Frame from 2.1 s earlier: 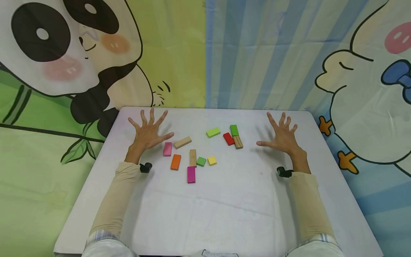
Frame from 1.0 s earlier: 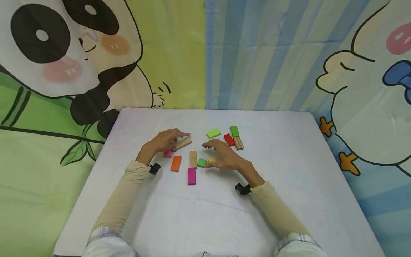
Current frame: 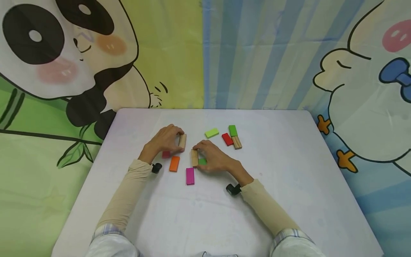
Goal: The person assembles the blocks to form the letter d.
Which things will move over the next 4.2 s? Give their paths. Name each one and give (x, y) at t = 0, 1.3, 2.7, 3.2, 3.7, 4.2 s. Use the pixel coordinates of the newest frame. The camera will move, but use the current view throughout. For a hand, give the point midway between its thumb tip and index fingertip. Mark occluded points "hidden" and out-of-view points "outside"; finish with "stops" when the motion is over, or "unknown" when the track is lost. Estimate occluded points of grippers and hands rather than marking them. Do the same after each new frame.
long plain wooden block: (182, 142) (245, 176) (256, 171) (257, 165) stops
plain wooden block: (195, 158) (253, 141) (255, 142) (255, 146) stops
left hand: (181, 141) (245, 178) (253, 175) (255, 171) (255, 169) (247, 157)
right hand: (193, 158) (253, 141) (255, 141) (256, 146) (256, 148) (255, 155)

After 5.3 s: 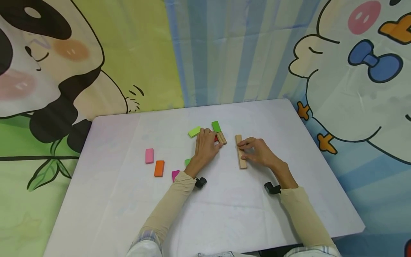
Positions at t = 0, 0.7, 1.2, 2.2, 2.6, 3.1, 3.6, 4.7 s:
striped wooden block: (222, 138) (225, 143) (228, 133) (235, 127) (237, 128) stops
green rectangular block: (216, 126) (216, 126) (216, 126) (216, 126) (216, 126) (216, 126) hidden (228, 118)
left hand: (218, 140) (222, 145) (225, 135) (232, 125) (233, 127) (234, 127) (232, 125) (226, 117)

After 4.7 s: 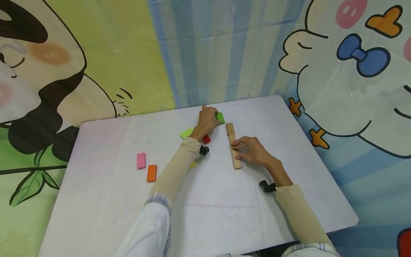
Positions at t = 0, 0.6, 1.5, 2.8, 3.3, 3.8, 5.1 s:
red block: (206, 139) (206, 139) (206, 139) (206, 138) (209, 137) (215, 135) (221, 133)
left hand: (218, 117) (223, 116) (225, 116) (207, 137) (206, 142) (208, 134) (212, 132)

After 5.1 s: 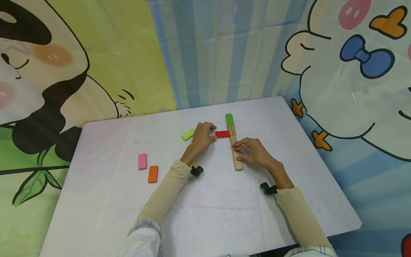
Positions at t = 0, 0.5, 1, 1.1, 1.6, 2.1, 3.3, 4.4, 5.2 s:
lime green block: (187, 134) (187, 134) (191, 136) (191, 136) (204, 140) (207, 140) stops
light pink block: (143, 161) (143, 161) (143, 161) (143, 161) (143, 161) (143, 161) (143, 161) (141, 161) (163, 145)
left hand: (213, 133) (184, 134) (189, 137) (190, 137) (203, 140) (206, 140) (207, 140) (136, 162) (159, 147)

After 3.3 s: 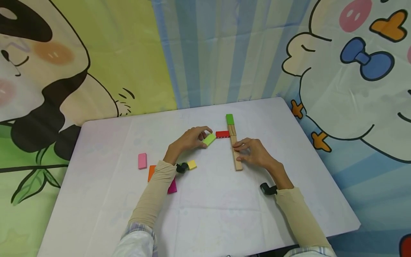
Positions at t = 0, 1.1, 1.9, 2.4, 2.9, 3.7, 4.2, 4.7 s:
light pink block: (142, 161) (141, 160) (164, 144) (190, 145) (200, 159) (193, 159) (196, 155) (199, 154)
small yellow square block: (191, 165) (191, 165) (191, 165) (191, 165) (186, 168) (176, 172) stops
left hand: (208, 140) (136, 162) (159, 146) (187, 145) (196, 161) (189, 159) (194, 156) (197, 155)

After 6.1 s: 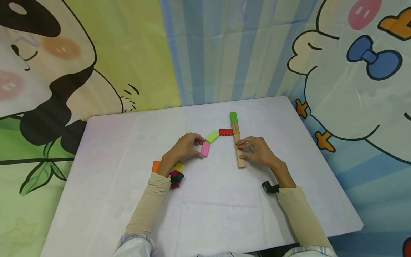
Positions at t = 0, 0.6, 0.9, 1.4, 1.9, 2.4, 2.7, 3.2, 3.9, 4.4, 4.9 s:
orange block: (155, 166) (155, 166) (155, 166) (157, 161) (169, 143) (185, 146) (190, 153) (195, 163) (197, 166) (201, 166) (204, 166)
left hand: (203, 150) (179, 151) (156, 166) (153, 163) (164, 146) (181, 148) (186, 155) (191, 164) (194, 167) (197, 168) (200, 168)

